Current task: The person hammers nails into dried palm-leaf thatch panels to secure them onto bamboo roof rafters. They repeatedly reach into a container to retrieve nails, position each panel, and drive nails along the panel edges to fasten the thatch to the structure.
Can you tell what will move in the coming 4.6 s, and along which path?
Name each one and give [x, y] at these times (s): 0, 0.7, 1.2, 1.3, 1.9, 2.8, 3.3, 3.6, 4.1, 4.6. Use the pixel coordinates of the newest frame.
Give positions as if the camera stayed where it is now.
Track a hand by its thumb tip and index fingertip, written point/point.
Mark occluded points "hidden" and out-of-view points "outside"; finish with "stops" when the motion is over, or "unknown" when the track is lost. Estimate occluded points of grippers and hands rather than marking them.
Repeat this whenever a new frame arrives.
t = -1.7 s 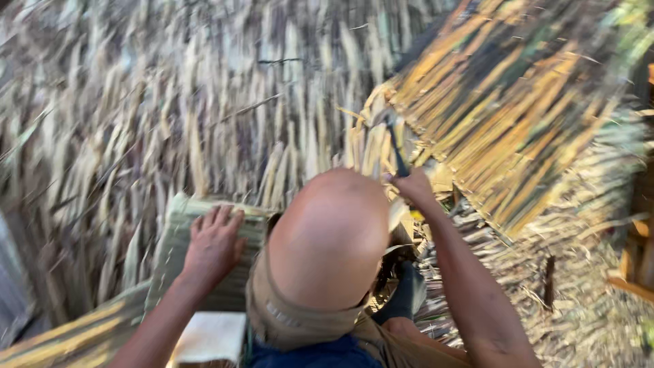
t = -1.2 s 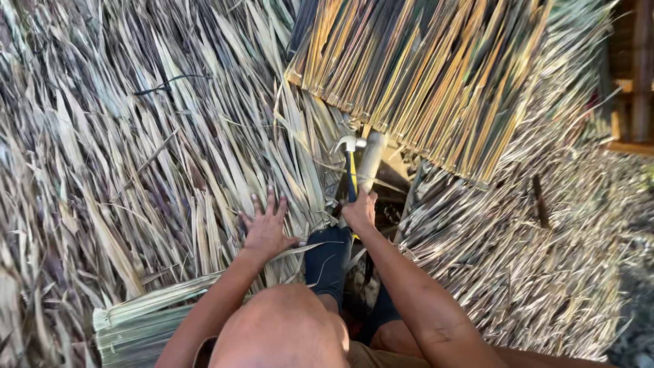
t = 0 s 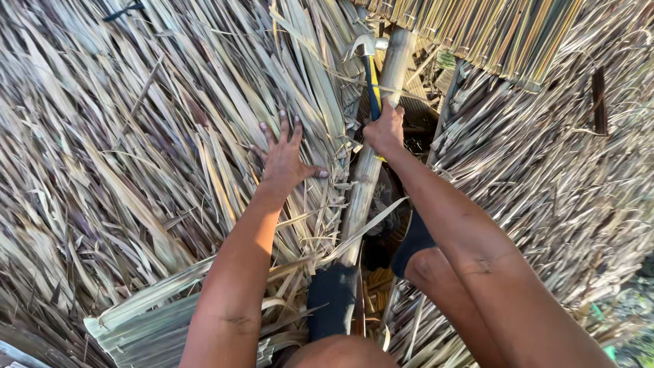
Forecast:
claw hammer with yellow and black handle: [373, 92] [376, 105] [380, 114] [378, 107] [377, 103] [373, 106] [372, 107] [367, 109] [379, 83] outside
left hand: [323, 178]/[299, 124] [322, 158]/[296, 102] [319, 146]/[296, 96] [315, 161]/[289, 111] [315, 167]/[284, 125] [311, 164]/[282, 117] [310, 168]/[283, 123] [312, 169]/[281, 124] [273, 186]/[258, 159] outside
right hand: [372, 123]/[383, 99] [365, 133]/[380, 119] [361, 142]/[382, 130] [361, 141]/[382, 128] [364, 143]/[383, 124] [360, 142]/[380, 124] [358, 140]/[379, 123] [359, 142]/[376, 126] [364, 113]/[373, 108] outside

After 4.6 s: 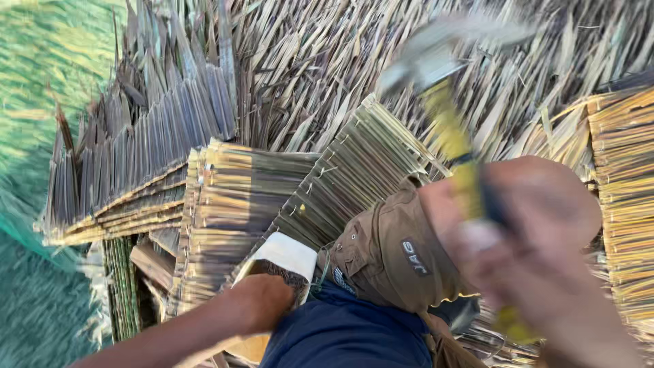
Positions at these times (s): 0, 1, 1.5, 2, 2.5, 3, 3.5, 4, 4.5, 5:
claw hammer with yellow and black handle: [462, 169] [363, 187] [377, 184] [407, 185] outside outside [643, 223] outside outside outside
greenish palm-leaf thatch panel: [353, 179] [353, 179] [337, 180] [269, 155] [453, 154] [632, 153] [604, 146] outside outside outside
left hand: [263, 314]/[268, 308] [296, 186]/[299, 178] [295, 209]/[298, 201] [219, 141]/[223, 132] [413, 34]/[420, 37] [614, 244]/[607, 241] [591, 176]/[586, 177] outside [635, 158]/[633, 155] outside
right hand: [485, 238]/[475, 192] [356, 226]/[355, 209] [372, 219]/[366, 203] [402, 221]/[393, 217] outside outside [635, 218]/[631, 226] outside outside outside

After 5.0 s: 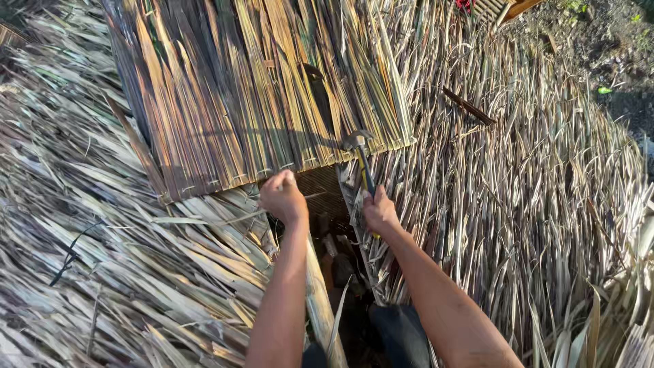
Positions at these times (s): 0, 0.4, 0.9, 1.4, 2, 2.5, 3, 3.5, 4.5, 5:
claw hammer with yellow and black handle: [368, 182] [370, 177] [364, 172] [363, 175] [384, 185] [359, 171] [347, 186] [295, 259] hidden outside
greenish palm-leaf thatch panel: [268, 107] [269, 99] [271, 92] [272, 91] [269, 94] [266, 92] [281, 113] stops
left hand: [290, 173]/[288, 170] [342, 150]/[342, 149] [338, 151]/[341, 151] [320, 159]/[317, 157] [314, 153]/[315, 157] [314, 153]/[313, 154] [283, 190]/[281, 184] [124, 330]/[121, 324] outside outside
right hand: [365, 193]/[372, 197] [368, 186]/[374, 200] [366, 190]/[371, 203] [362, 189]/[367, 202] [370, 194]/[369, 202] [357, 194]/[365, 208] [345, 187]/[357, 199] [289, 262]/[308, 272] outside outside

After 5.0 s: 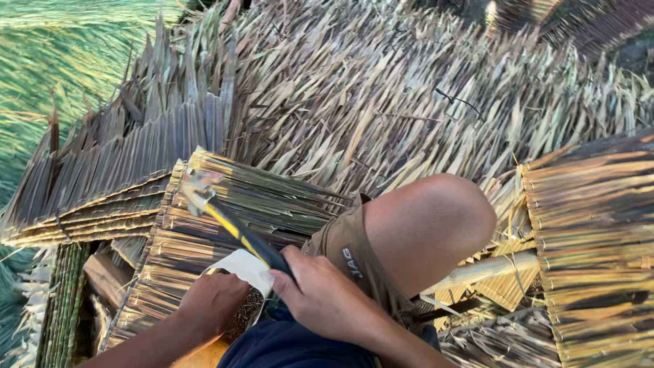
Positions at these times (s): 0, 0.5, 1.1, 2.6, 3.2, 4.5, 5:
claw hammer with yellow and black handle: [255, 247] [474, 176] [546, 260] [576, 246] [548, 258] [577, 247] [547, 246]
left hand: [229, 306]/[229, 303] [320, 145]/[324, 139] [531, 194]/[527, 195] [546, 215]/[548, 216] [520, 200]/[509, 191] [523, 175]/[517, 178] [529, 190]/[530, 188]
right hand: [272, 273]/[289, 275] [489, 230]/[470, 215] [548, 257]/[532, 266] [568, 247]/[558, 259] [543, 259]/[528, 272] [558, 244]/[547, 247] [538, 247]/[526, 262]

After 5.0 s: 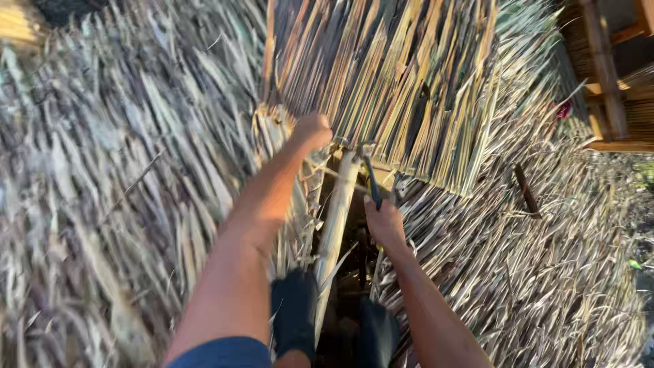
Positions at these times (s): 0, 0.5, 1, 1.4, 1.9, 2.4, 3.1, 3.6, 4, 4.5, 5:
claw hammer with yellow and black handle: [373, 189] [331, 222] outside outside outside outside outside [519, 113] [441, 143] [445, 154] [446, 166]
brown and yellow palm-leaf thatch panel: hidden outside outside outside outside outside [286, 189] outside [385, 62] [386, 66] [392, 61]
left hand: [319, 145]/[318, 140] [206, 226]/[213, 211] outside outside outside outside unknown
right hand: [368, 201]/[375, 218] [334, 241]/[338, 250] outside outside outside outside outside [500, 131]/[494, 148] [432, 146]/[429, 163] [439, 158]/[439, 172] [431, 179]/[438, 184]

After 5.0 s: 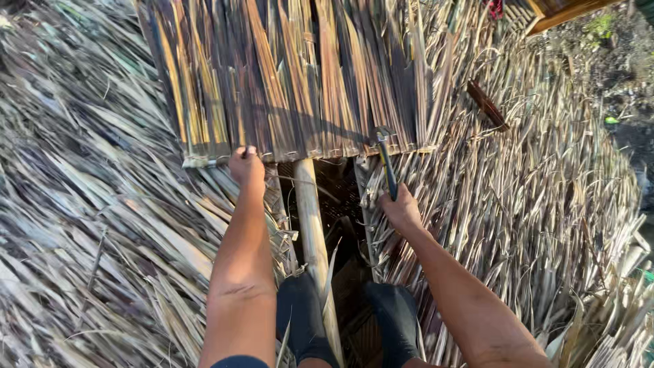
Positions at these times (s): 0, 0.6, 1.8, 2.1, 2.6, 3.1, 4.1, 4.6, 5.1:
claw hammer with yellow and black handle: [390, 176] [369, 174] [383, 180] [381, 180] [385, 186] [382, 176] [410, 164] [365, 187] [332, 211]
brown and yellow palm-leaf thatch panel: [296, 87] [301, 83] [301, 84] [298, 88] [300, 93] [297, 94] [293, 99] [284, 101] [341, 111]
left hand: [251, 149]/[250, 152] [248, 142]/[246, 142] [358, 147]/[358, 144] [355, 150]/[359, 147] [358, 148]/[358, 147] [337, 152]/[329, 159] [336, 147]/[337, 150] [326, 142]/[323, 143] [215, 168]/[210, 164]
right hand: [382, 195]/[391, 195] [363, 211]/[382, 177] [382, 186]/[381, 206] [377, 186]/[380, 205] [380, 189]/[383, 204] [380, 186]/[382, 206] [394, 183]/[385, 194] [363, 192]/[373, 204] [320, 224]/[332, 227]

